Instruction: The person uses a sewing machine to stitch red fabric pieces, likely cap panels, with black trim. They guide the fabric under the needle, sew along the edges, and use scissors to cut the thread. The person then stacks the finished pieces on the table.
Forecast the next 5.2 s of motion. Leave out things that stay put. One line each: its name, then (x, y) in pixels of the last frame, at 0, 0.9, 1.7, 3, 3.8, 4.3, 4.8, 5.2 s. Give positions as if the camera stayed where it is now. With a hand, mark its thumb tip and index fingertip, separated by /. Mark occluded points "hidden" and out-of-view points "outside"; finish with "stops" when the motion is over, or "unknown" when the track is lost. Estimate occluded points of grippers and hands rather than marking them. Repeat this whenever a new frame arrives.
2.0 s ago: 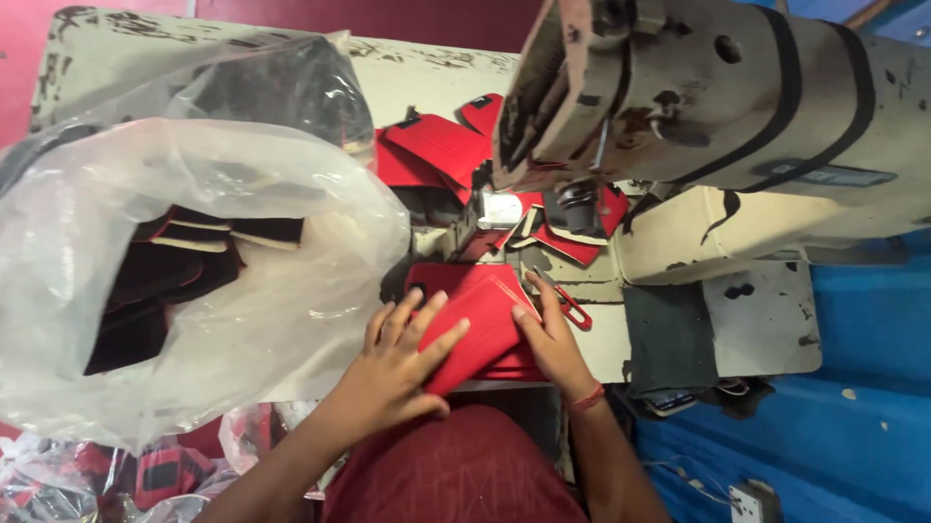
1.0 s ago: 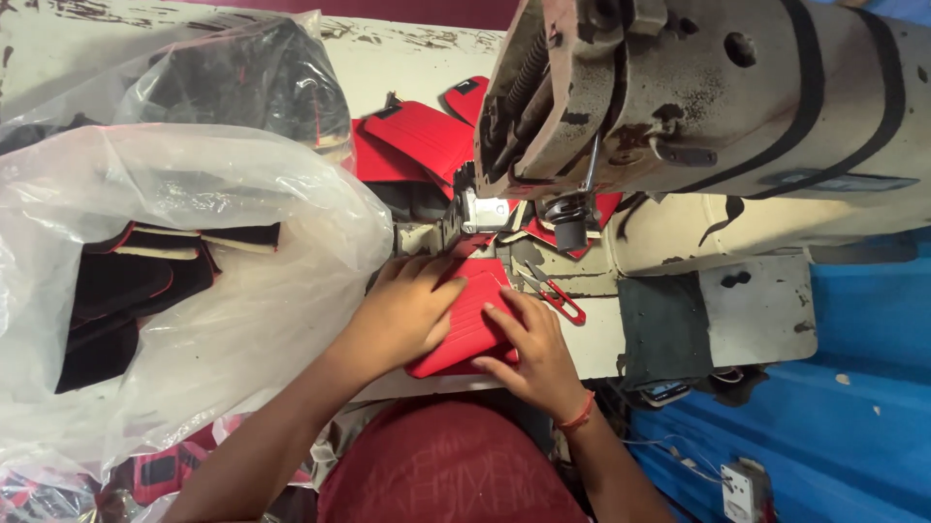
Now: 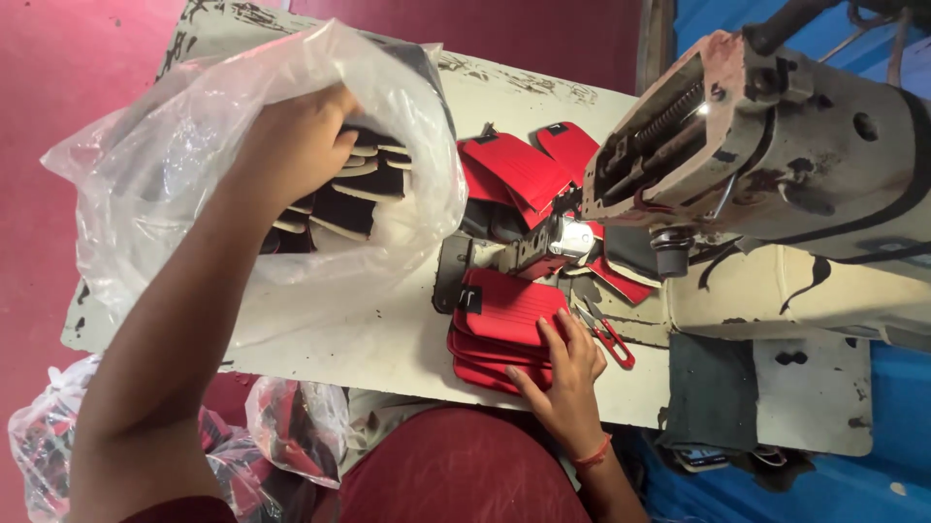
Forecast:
clear plastic bag of fabric pieces: (276, 189) (260, 196) (284, 208) (284, 208) (290, 204) (205, 202) (223, 207) (223, 207)
red ribbed fabric panel with black label: hidden hidden (332, 300) (544, 361) (514, 320) (512, 318) (549, 344) (449, 280)
red ribbed fabric panel with black label: hidden hidden (360, 236) (513, 318) hidden hidden (527, 315) (527, 315)
left hand: (352, 134)/(342, 105) (325, 157)/(334, 124) (254, 285)/(250, 250) (471, 365)/(466, 337) (450, 271)/(446, 227) (293, 275)/(308, 220) (478, 408)/(480, 389) (494, 314)/(490, 305)
right hand: (510, 371)/(543, 320) (511, 370)/(539, 323) (525, 365)/(553, 324) (523, 393)/(564, 342) (544, 347)/(565, 315) (559, 350)/(575, 343) (629, 358)/(624, 353) (518, 317)/(536, 301)

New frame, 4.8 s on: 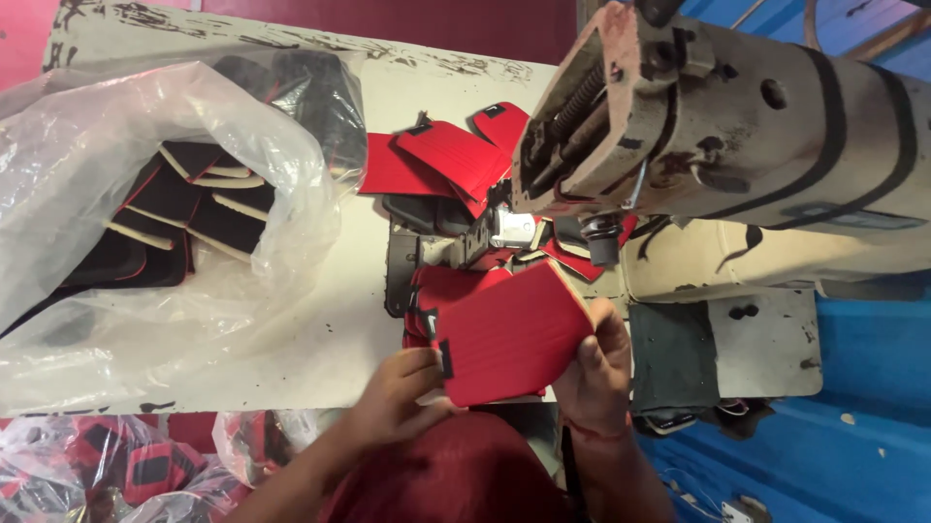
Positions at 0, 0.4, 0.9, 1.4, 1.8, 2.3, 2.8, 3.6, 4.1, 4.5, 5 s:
red ribbed fabric panel with black label: (512, 334) (402, 281) (409, 192) (414, 198) (418, 185) (397, 171) (407, 169) (398, 175) (399, 186) stops
red thread snips: (571, 321) (571, 321) (571, 321) (559, 308) (569, 310) (590, 256) (592, 281) (594, 310) (595, 325) stops
left hand: (451, 404)/(451, 385) (453, 310)/(451, 300) (450, 223)/(457, 218) (451, 223)/(459, 218) (452, 204)/(448, 197) (468, 202)/(469, 189) (488, 168)/(481, 174) (421, 182)/(430, 137) (319, 152)/(367, 128) (328, 159)/(364, 130) (330, 168)/(352, 137)
right hand: (588, 341)/(584, 336) (477, 311)/(493, 292) (494, 294)/(498, 261) (555, 325)/(571, 303) (563, 319)/(577, 308) (578, 263)/(588, 232) (536, 222)/(543, 221) (582, 317)/(596, 296) (516, 326)/(523, 306) (494, 337)/(501, 315) (491, 331)/(496, 312)

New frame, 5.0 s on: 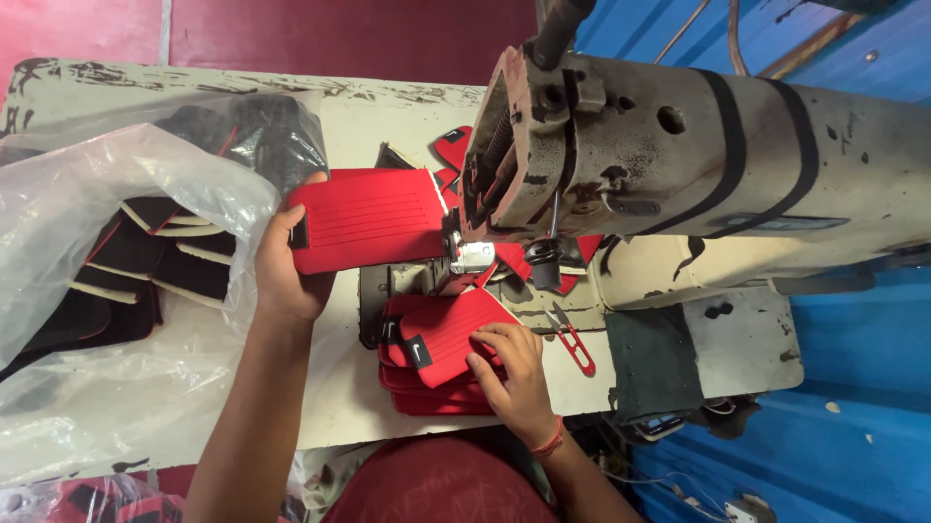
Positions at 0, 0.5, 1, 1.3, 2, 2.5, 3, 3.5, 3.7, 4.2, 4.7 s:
red ribbed fabric panel with black label: (367, 219) (370, 218) (367, 289) (404, 341) (426, 346) (427, 329) (444, 329) (513, 298) (510, 303) (511, 282) (498, 259)
left hand: (296, 211)/(317, 178) (299, 206)/(317, 176) (312, 327)/(341, 283) (412, 438)/(441, 384) (405, 305)/(401, 279) (402, 287)/(401, 262) (395, 260)/(411, 250) (445, 311)/(442, 275) (441, 320)/(438, 285) (441, 288)/(437, 253) (434, 246)/(419, 225)
right hand: (470, 358)/(474, 338) (472, 358)/(474, 338) (488, 383)/(488, 350) (480, 393)/(484, 317) (466, 413)/(476, 353) (475, 379)/(478, 329) (498, 374)/(499, 331) (565, 331)/(588, 284) (565, 338)/(585, 290) (563, 313)/(582, 264) (560, 286)/(577, 245)

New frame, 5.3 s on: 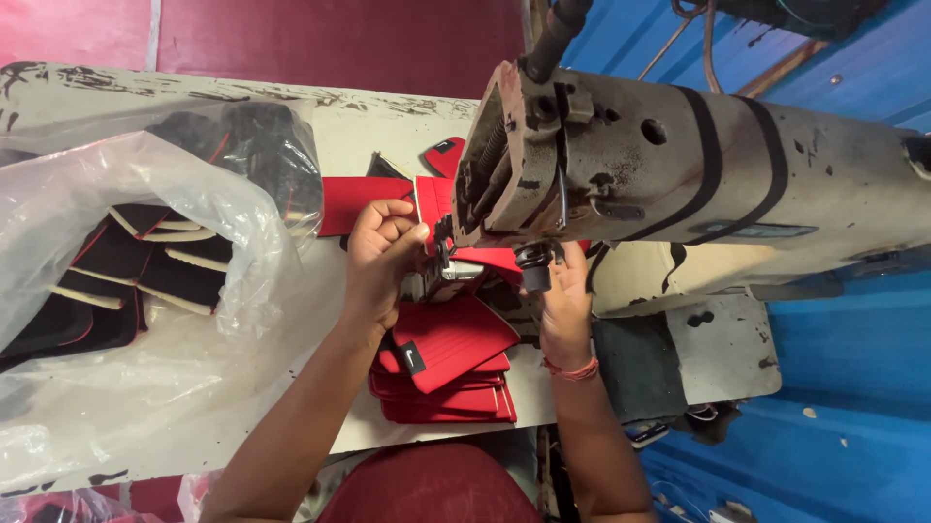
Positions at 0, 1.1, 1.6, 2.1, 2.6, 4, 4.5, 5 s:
red ribbed fabric panel with black label: (480, 250) (396, 227) (406, 232) (370, 272) (380, 275) (369, 217) (364, 228) (367, 226)
left hand: (421, 227)/(408, 210) (422, 259)/(411, 246) (391, 267)/(404, 264) (395, 297)/(387, 265) (408, 298)/(397, 270) (400, 235)/(396, 219) (405, 242)/(404, 232) (407, 238)/(408, 222)
right hand: (543, 262)/(545, 236) (450, 356)/(450, 340) stops

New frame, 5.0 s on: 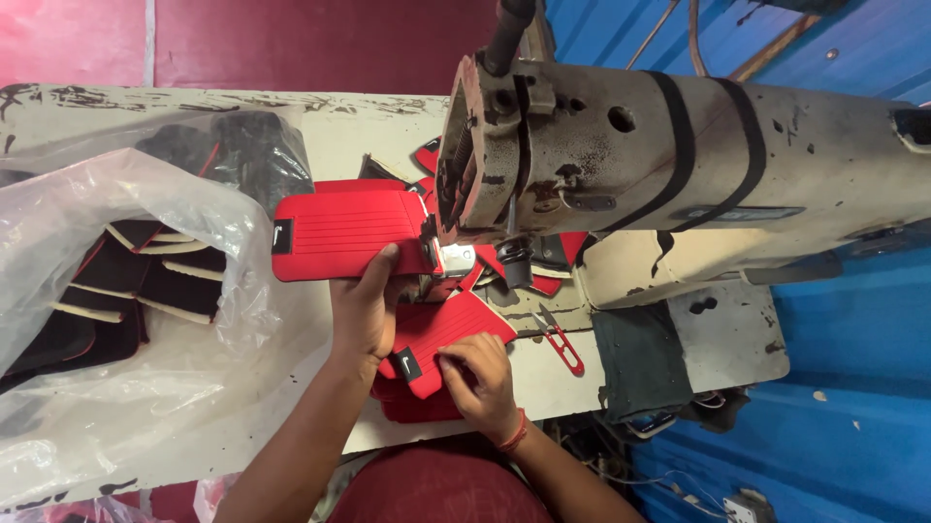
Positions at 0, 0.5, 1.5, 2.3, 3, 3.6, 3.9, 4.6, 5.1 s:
red ribbed fabric panel with black label: (352, 235) (352, 238) (354, 253) (355, 242) (350, 238) (396, 338) (499, 314) (495, 314) (498, 293)
left hand: (393, 246)/(394, 229) (387, 247)/(382, 233) (385, 258)/(380, 245) (304, 271)/(271, 221) (289, 251)/(272, 207) (354, 400)/(331, 377) (423, 308)/(416, 286) (421, 312)/(424, 290) (422, 289)/(407, 277)
right hand: (443, 361)/(442, 352) (443, 361)/(441, 351) (444, 363)/(442, 352) (445, 362)/(444, 353) (445, 363)/(443, 354) (478, 399)/(472, 354) (557, 330)/(571, 286) (546, 346)/(570, 299) (550, 313)/(570, 267)

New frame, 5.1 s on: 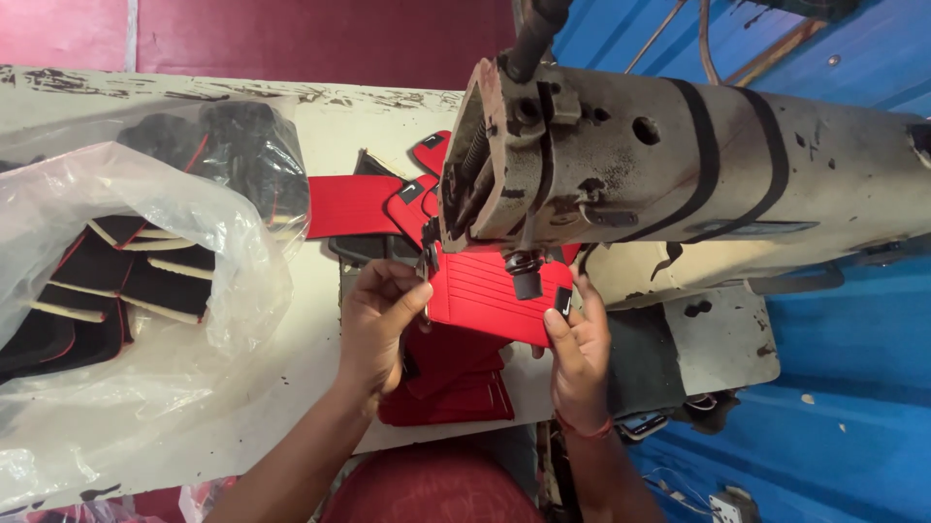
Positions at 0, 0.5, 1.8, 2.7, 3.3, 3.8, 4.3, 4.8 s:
red ribbed fabric panel with black label: (500, 295) (492, 274) (455, 248) (388, 230) (391, 228) (390, 233) (386, 220) (391, 237)
left hand: (424, 289)/(409, 277) (413, 256)/(395, 260) (425, 227)/(422, 237) (398, 278)/(396, 265) (400, 269)/(402, 270) (410, 269)/(406, 264) (404, 266)/(400, 254) (355, 225)/(403, 231)
right hand: (552, 315)/(573, 269) (542, 289)/(563, 244) (535, 256)/(544, 224) (439, 368)/(441, 346) (440, 361)/(439, 348) (910, 269)/outside outside (924, 267)/(917, 230)

